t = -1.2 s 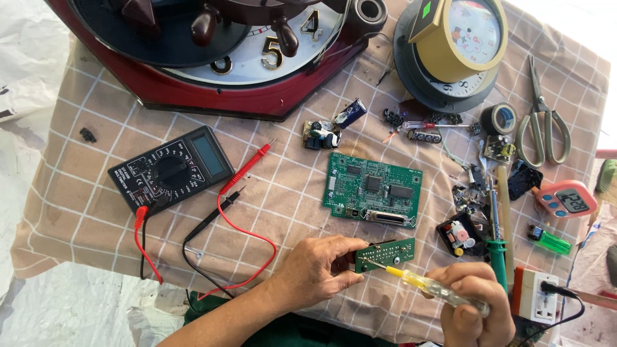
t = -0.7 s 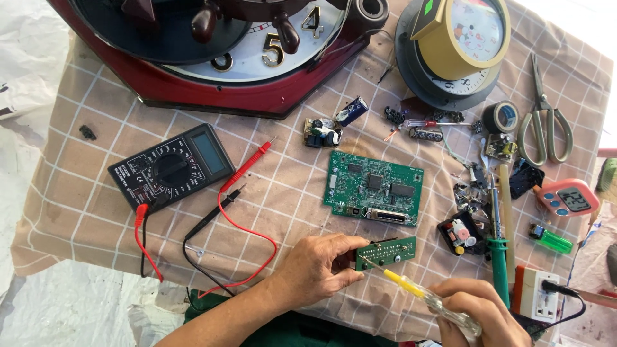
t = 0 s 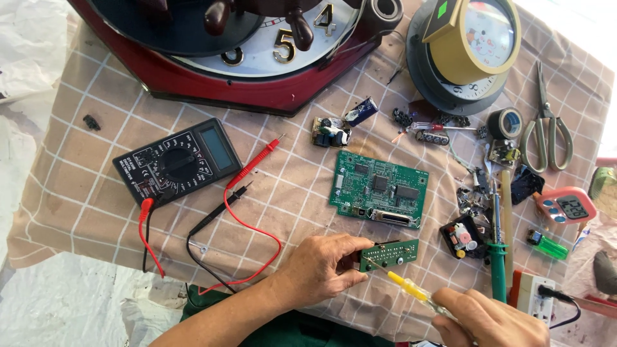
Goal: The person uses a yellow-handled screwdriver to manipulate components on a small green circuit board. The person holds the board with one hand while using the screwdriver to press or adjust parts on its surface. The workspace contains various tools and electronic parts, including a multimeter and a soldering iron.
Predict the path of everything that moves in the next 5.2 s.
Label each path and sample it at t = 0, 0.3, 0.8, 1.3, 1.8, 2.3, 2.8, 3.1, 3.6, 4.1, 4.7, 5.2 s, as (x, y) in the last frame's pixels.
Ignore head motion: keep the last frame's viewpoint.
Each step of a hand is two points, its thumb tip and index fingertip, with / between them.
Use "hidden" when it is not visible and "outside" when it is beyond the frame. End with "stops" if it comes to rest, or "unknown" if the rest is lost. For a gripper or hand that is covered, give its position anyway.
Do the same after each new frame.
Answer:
yellow and clear screwdriver: (424, 297) (427, 300) (428, 289) (429, 286) (428, 291) (427, 285) (426, 284) (422, 285) (417, 282) (426, 290) (450, 297) (446, 290)
right hand: (434, 314)/(440, 302) (440, 326)/(441, 307) (443, 310)/(447, 290) (448, 295)/(467, 289) (437, 304)/(456, 289) (447, 302)/(449, 289) (439, 296)/(443, 283) (442, 300)/(445, 292) (445, 298)/(447, 294) (436, 299)/(434, 283) (438, 318)/(445, 284) (431, 311)/(451, 280)

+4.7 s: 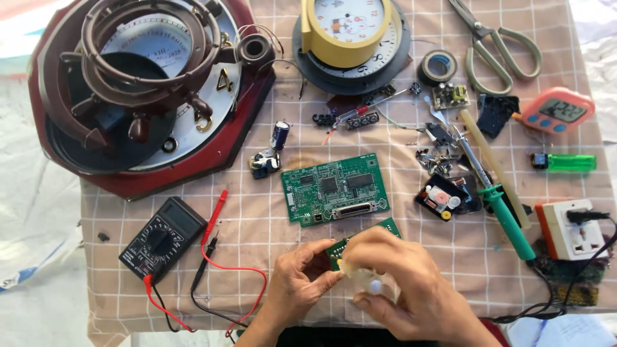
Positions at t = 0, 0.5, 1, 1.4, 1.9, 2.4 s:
yellow and clear screwdriver: (359, 277) (365, 270) (371, 280) (364, 275) (354, 283) (352, 300)
right hand: (353, 301)/(347, 265) (362, 294)/(355, 260) (365, 303)/(348, 271) (353, 307)/(357, 267) (355, 295)/(349, 279) (363, 303)/(355, 293)

